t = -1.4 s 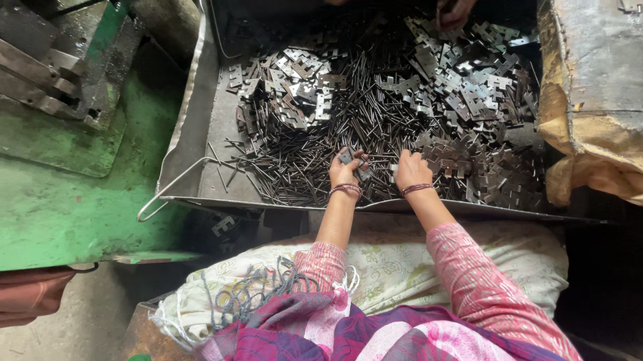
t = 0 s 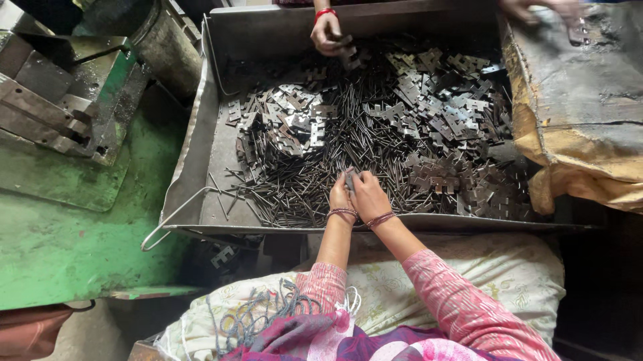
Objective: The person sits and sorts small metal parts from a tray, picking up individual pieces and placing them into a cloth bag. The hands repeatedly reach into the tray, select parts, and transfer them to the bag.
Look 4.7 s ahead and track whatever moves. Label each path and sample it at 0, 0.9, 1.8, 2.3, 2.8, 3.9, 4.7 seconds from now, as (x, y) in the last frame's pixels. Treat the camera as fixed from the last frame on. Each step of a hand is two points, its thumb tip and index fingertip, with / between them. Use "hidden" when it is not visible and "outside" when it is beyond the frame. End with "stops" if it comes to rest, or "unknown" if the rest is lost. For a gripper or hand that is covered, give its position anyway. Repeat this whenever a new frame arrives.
notched metal hinge leaf: (350, 178) (383, 185) (588, 106) hidden hidden hidden hidden
notched metal hinge leaf: hidden hidden (295, 129) (334, 155) hidden (370, 183) (368, 189)
left hand: (343, 174)/(352, 167) (375, 175)/(378, 172) (310, 144)/(296, 134) (333, 160)/(334, 154) (364, 179)/(363, 178) (366, 178)/(367, 176) (363, 183)/(365, 177)
right hand: (351, 193)/(352, 177) (385, 193)/(383, 176) (591, 111)/(586, 103) (432, 173)/(427, 159) (411, 188)/(410, 173) (386, 187)/(389, 179) (438, 190)/(443, 174)

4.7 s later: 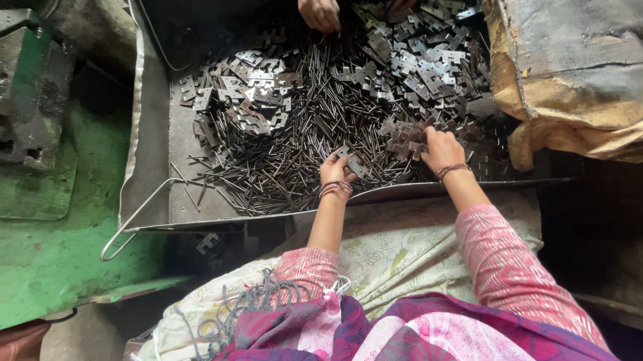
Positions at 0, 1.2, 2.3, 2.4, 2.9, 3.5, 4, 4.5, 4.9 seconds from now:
notched metal hinge leaf: (351, 160) (352, 151) (586, 41) (586, 41) (586, 41) hidden hidden hidden hidden
dark metal hinge leaf: (417, 146) (360, 158) hidden hidden hidden hidden hidden hidden hidden
shiny metal hinge leaf: hidden hidden hidden hidden (325, 152) (338, 151) (342, 152) stops
left hand: (344, 156)/(346, 149) (351, 153)/(350, 144) (277, 108)/(280, 99) (280, 108)/(281, 101) (326, 149)/(323, 140) (335, 156)/(335, 145) (339, 156)/(339, 143) stops
right hand: (423, 155)/(428, 137) (358, 167)/(355, 148) (516, 110)/(512, 91) (458, 124)/(452, 106) (351, 141)/(351, 140) (360, 145)/(361, 137) (401, 134)/(404, 118) (405, 128)/(402, 124) (399, 123)/(403, 118)

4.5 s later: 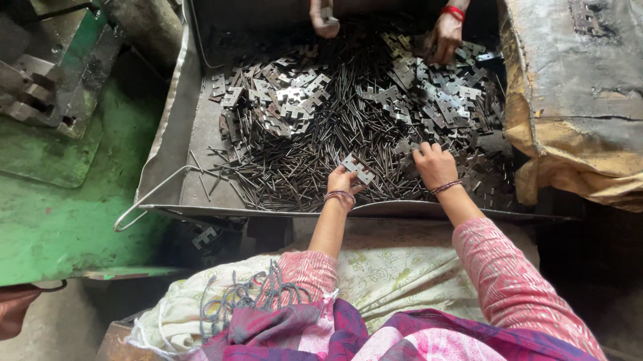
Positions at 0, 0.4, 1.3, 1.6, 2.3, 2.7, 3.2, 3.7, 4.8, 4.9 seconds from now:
dark metal hinge leaf: (407, 149) (411, 152) (392, 171) hidden hidden hidden hidden hidden hidden hidden
left hand: (355, 173)/(356, 162) (356, 172)/(358, 161) (355, 170)/(357, 160) (355, 169)/(357, 160) (358, 165)/(364, 159) (357, 163)/(363, 165) (362, 169)/(366, 165) (365, 169)/(369, 166) (284, 120)/(286, 121) (288, 126)/(288, 128)
right hand: (421, 158)/(419, 154) (418, 152)/(423, 148) (394, 180)/(392, 164) (396, 180)/(390, 167) (375, 170)/(361, 164) (370, 175)/(356, 170) (364, 179)/(368, 156) (369, 186)/(369, 162) (520, 128)/(513, 114) (480, 145)/(473, 129)

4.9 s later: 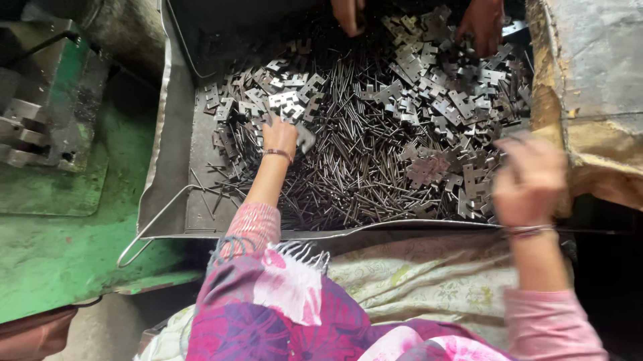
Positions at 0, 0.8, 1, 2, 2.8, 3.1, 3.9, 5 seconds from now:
notched metal hinge leaf: (301, 136) (283, 205) (303, 202) (367, 223) (360, 187) hidden hidden (376, 190)
left hand: (289, 137)/(291, 138) (266, 229)/(273, 228) (281, 226)/(285, 225) (366, 222)/(374, 214) (353, 201)/(369, 190) (359, 194)/(356, 195) (390, 194)/(394, 191) (383, 183)/(376, 171)
right hand: (514, 170)/(505, 151) outside outside (487, 243)/(487, 236) (459, 207)/(458, 202) (458, 206)/(457, 202) (462, 206)/(460, 202) (428, 190)/(429, 161)

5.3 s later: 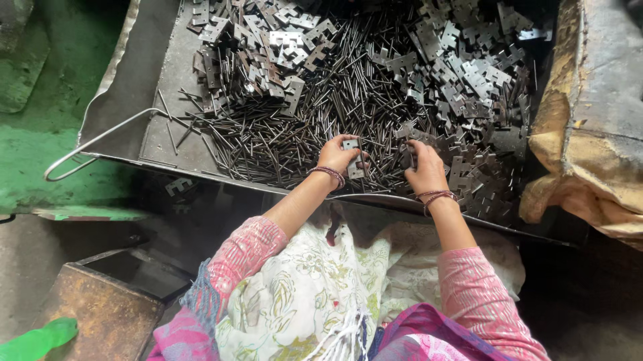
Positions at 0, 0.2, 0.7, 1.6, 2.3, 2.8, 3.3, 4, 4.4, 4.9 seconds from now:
notched metal hinge leaf: (354, 157) (353, 157) (355, 166) (361, 152) (628, 100) hidden hidden hidden hidden hidden
dark metal hinge leaf: (408, 156) (409, 151) (362, 158) hidden hidden hidden hidden hidden hidden hidden
notched metal hinge leaf: hidden hidden hidden hidden hidden (287, 102) (289, 86) (335, 132) (362, 158) (354, 147)
left hand: (358, 151)/(358, 139) (358, 149)/(358, 139) (351, 135)/(361, 145) (359, 147)/(366, 140) (366, 143)/(377, 147) (346, 138)/(353, 134) (288, 100)/(286, 100) (369, 145)/(367, 144) (369, 157)/(369, 144) (364, 154)/(362, 142)
right hand: (411, 166)/(411, 140) (413, 161)/(409, 141) (370, 169)/(358, 160) (362, 171)/(367, 145) (606, 112)/(621, 91) unknown

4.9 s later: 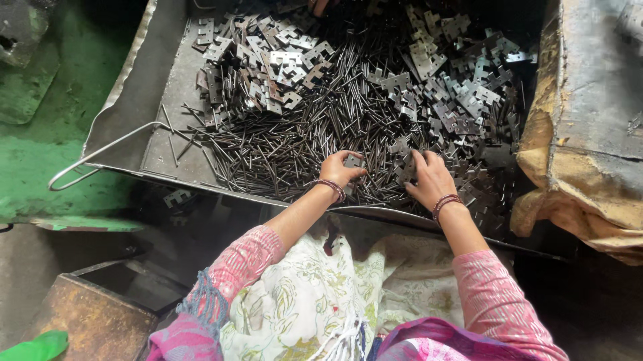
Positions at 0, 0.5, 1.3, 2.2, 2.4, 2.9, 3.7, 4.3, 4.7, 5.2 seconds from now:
notched metal hinge leaf: (354, 164) (356, 174) (356, 159) (642, 127) (640, 128) outside hidden hidden hidden hidden
dark metal hinge leaf: (406, 167) (363, 179) hidden hidden hidden hidden hidden hidden hidden hidden
left hand: (363, 171)/(361, 160) (355, 152)/(363, 159) (361, 157)/(367, 143) (300, 102)/(303, 101) (297, 102)/(297, 103) (380, 140)/(389, 132) (371, 157)/(376, 153) (368, 165)/(367, 158) (365, 154)/(365, 149) (357, 149)/(366, 148)
right hand: (406, 186)/(414, 149) (360, 195)/(363, 156) (356, 175)/(365, 149) (621, 165)/(627, 148) (620, 168)/(622, 150) (432, 198)/(432, 178) (419, 194)/(422, 179) (411, 164)/(423, 152) (376, 173)/(382, 172) (391, 161)/(395, 164)

